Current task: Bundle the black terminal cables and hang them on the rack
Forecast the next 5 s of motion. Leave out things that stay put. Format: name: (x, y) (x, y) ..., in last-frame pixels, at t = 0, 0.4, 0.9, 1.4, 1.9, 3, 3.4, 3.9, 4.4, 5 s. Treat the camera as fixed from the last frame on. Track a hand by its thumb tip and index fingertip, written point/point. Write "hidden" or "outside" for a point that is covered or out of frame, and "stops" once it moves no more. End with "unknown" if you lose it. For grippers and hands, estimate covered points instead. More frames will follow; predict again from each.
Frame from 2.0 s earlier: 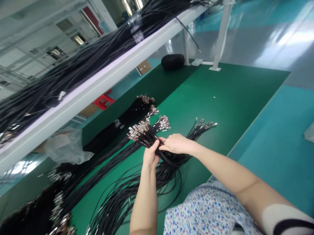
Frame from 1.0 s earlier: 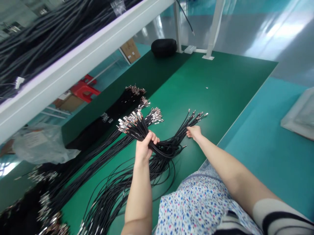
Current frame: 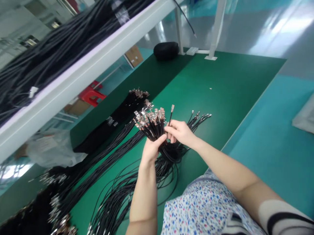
bundle of black terminal cables: (162, 144) (161, 144) (158, 144) (157, 147) (161, 147) (168, 143) (168, 140) (160, 140) (162, 134) (163, 136)
left hand: (166, 135)/(165, 130) (165, 136)/(165, 134) (163, 134)/(164, 134) (161, 139)/(159, 135) (164, 140)/(163, 135) (174, 132)/(175, 130) (172, 130)/(170, 126) (161, 130)/(161, 132) (160, 123)/(161, 124) (164, 126)/(162, 125)
right hand: (165, 128)/(167, 132) (190, 122)/(192, 128) (191, 117)/(192, 119) (159, 130)/(166, 134) (165, 123)/(168, 125) (177, 127)/(179, 128) (170, 122)/(174, 130) (176, 114)/(177, 118) (164, 120)/(162, 124) (167, 120)/(164, 118)

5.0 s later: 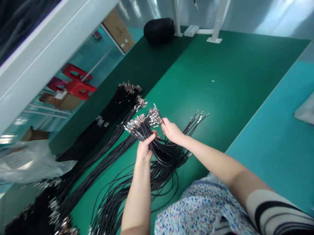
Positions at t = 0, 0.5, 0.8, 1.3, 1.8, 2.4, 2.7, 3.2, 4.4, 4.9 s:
bundle of black terminal cables: (156, 146) (164, 152) (162, 163) (157, 171) (159, 168) (155, 166) (153, 165) (153, 160) (135, 175) (129, 188)
left hand: (156, 134)/(155, 131) (165, 141)/(161, 137) (162, 150)/(162, 143) (161, 158)/(163, 155) (165, 160)/(159, 148) (160, 158)/(161, 156) (156, 153)/(155, 151) (155, 147)/(155, 141) (134, 162)/(136, 155) (127, 174)/(130, 166)
right hand: (160, 125)/(157, 122) (172, 147)/(162, 133) (193, 126)/(197, 132) (189, 133)/(190, 137) (164, 155)/(168, 154) (179, 126)/(187, 133) (182, 133)/(185, 135) (165, 148)/(169, 151) (175, 151)/(178, 153) (174, 144)/(176, 147)

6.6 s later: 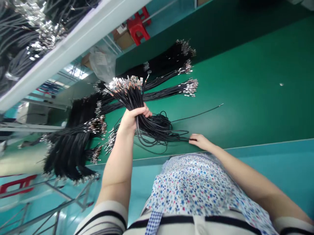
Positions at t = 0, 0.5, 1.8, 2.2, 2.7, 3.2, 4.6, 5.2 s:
bundle of black terminal cables: (141, 120) (128, 123) (167, 118) (163, 120) (153, 117) (97, 135) hidden hidden
single black terminal cable: (194, 116) (194, 116) (194, 116) (194, 116) (196, 117) (110, 114) hidden hidden
left hand: (147, 109)/(145, 110) (134, 115)/(135, 114) (176, 110)/(177, 109) (171, 117)/(175, 112) (159, 110)/(160, 107) (98, 122)/(102, 115) unknown
right hand: (190, 142)/(191, 144) (192, 128)/(189, 128) (190, 123)/(199, 111) (177, 95)/(176, 101) (210, 109)/(212, 113) (112, 105)/(121, 108) outside unknown

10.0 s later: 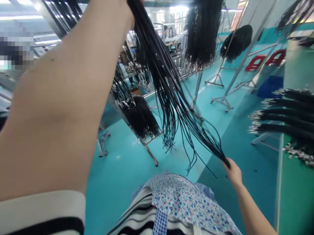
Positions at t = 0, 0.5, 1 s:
bundle of black terminal cables: (164, 78) (170, 78) (192, 78)
right hand: (227, 161)/(226, 157) (207, 137)/(205, 130) (177, 66)/(177, 35)

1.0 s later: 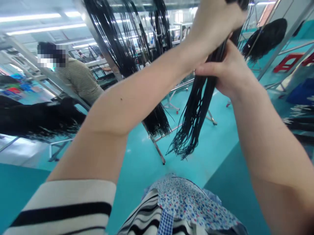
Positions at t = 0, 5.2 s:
bundle of black terminal cables: (209, 82) outside
left hand: (235, 12)/(229, 17) outside

